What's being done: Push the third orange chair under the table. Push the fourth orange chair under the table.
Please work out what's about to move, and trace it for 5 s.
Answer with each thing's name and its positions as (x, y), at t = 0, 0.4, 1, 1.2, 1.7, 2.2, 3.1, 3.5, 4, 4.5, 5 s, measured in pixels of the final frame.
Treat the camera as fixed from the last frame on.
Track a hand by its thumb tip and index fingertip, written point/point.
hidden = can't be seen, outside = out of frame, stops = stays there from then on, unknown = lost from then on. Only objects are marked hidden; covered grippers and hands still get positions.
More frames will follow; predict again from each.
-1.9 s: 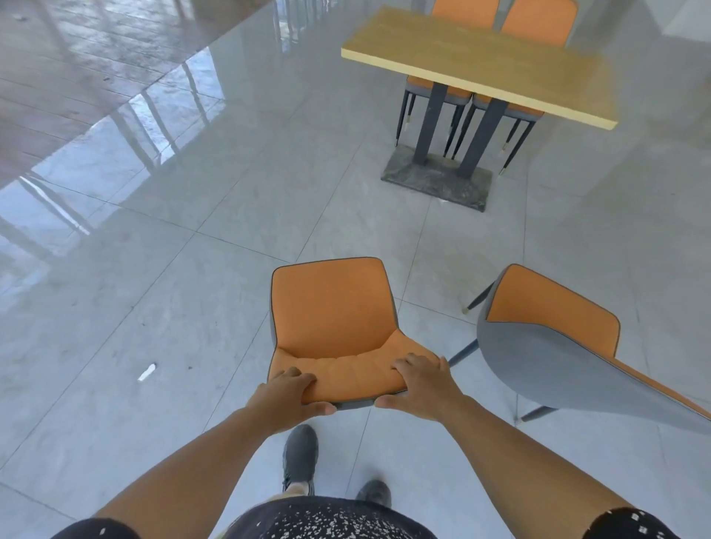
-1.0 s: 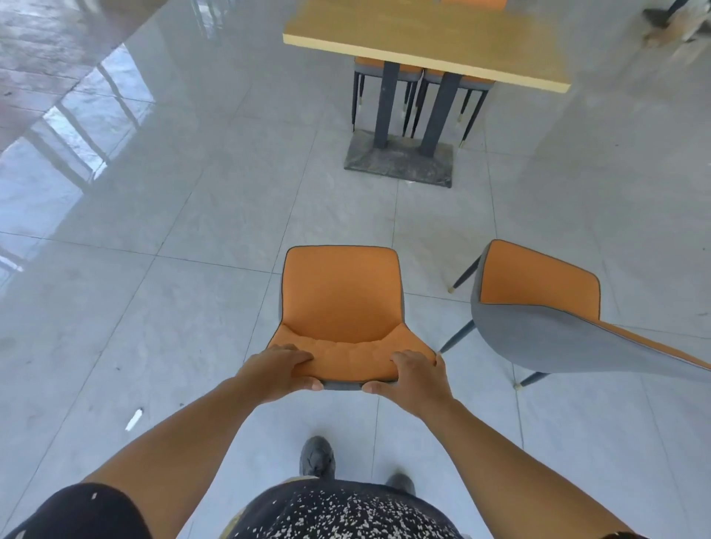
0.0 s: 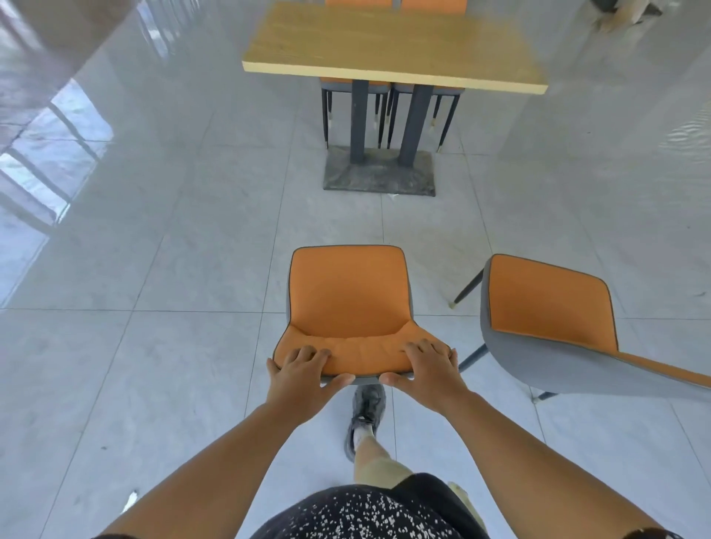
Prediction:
orange chair with grey back: (351, 315) (341, 278) (339, 245) (340, 234) (340, 206) (343, 194) (349, 178) (347, 174) (347, 175) (344, 164) (347, 161)
left hand: (348, 373)/(328, 356) (343, 287)/(326, 286) (341, 230)/(325, 229) (337, 208)/(322, 211) (326, 162)/(315, 167) (334, 143)/(323, 149) (346, 119)/(335, 126) (341, 111)/(330, 124) (339, 116)/(327, 124) (329, 104)/(324, 106) (394, 131)/(397, 126)
right hand: (382, 375)/(400, 350) (372, 289)/(386, 276) (367, 223)/(380, 221) (360, 205)/(374, 205) (347, 163)/(364, 164) (353, 145)/(370, 145) (364, 123)/(378, 125) (358, 119)/(373, 124) (356, 119)/(373, 122) (360, 108)/(374, 105) (414, 147)/(435, 143)

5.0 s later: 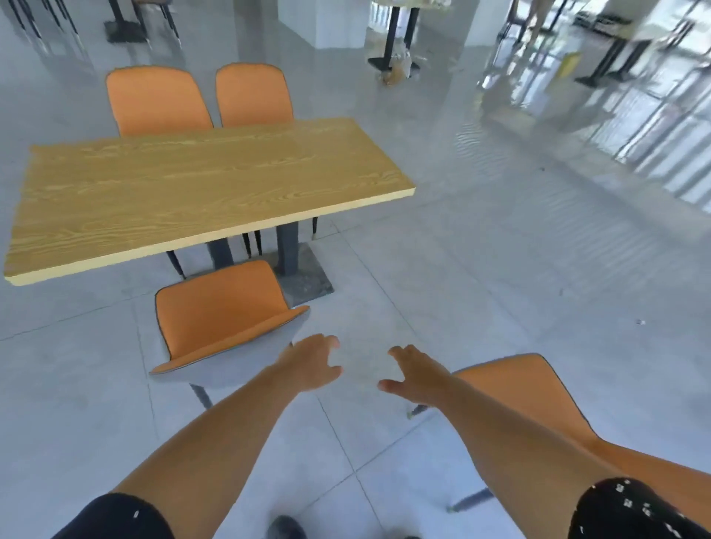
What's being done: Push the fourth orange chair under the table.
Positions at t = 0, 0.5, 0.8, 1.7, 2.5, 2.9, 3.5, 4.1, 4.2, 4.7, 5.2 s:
orange chair with grey back: (544, 417) (544, 417) (544, 417) (516, 452) (502, 441) (504, 438) (496, 426) (456, 404) (448, 400) (407, 374) (382, 353)
left hand: (340, 366)/(334, 342) (526, 457)/(509, 424) outside/(664, 509) outside outside outside outside (700, 499)/(633, 489) (684, 487)/(613, 474) (579, 430)/(512, 420) (510, 388)/(463, 387)
right hand: (377, 382)/(391, 349) (573, 481)/(574, 436) outside outside outside outside outside outside/(678, 451) (699, 468)/(658, 438) (591, 416)/(566, 391) (530, 375)/(513, 358)

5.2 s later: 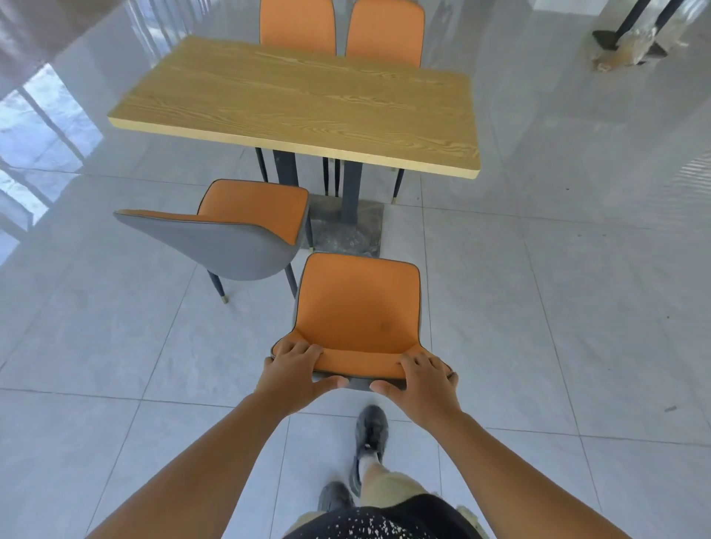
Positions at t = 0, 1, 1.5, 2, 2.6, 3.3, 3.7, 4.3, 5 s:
orange chair with grey back: (359, 323) (352, 212) (349, 190) (351, 191) (354, 200) (342, 204) (355, 205) (358, 199) (306, 213)
left hand: (345, 381)/(320, 358) (340, 249)/(322, 242) (341, 223)/(326, 223) (338, 223)/(324, 221) (322, 232)/(313, 214) (321, 233)/(316, 213) (337, 232)/(325, 218) (328, 224)/(319, 212) (234, 240)/(239, 218)
right hand: (373, 381)/(397, 367) (363, 246)/(383, 251) (362, 221)/(382, 230) (358, 222)/(380, 230) (357, 230)/(380, 240) (364, 232)/(381, 238) (367, 232)/(388, 237) (359, 227)/(381, 233) (308, 241)/(328, 227)

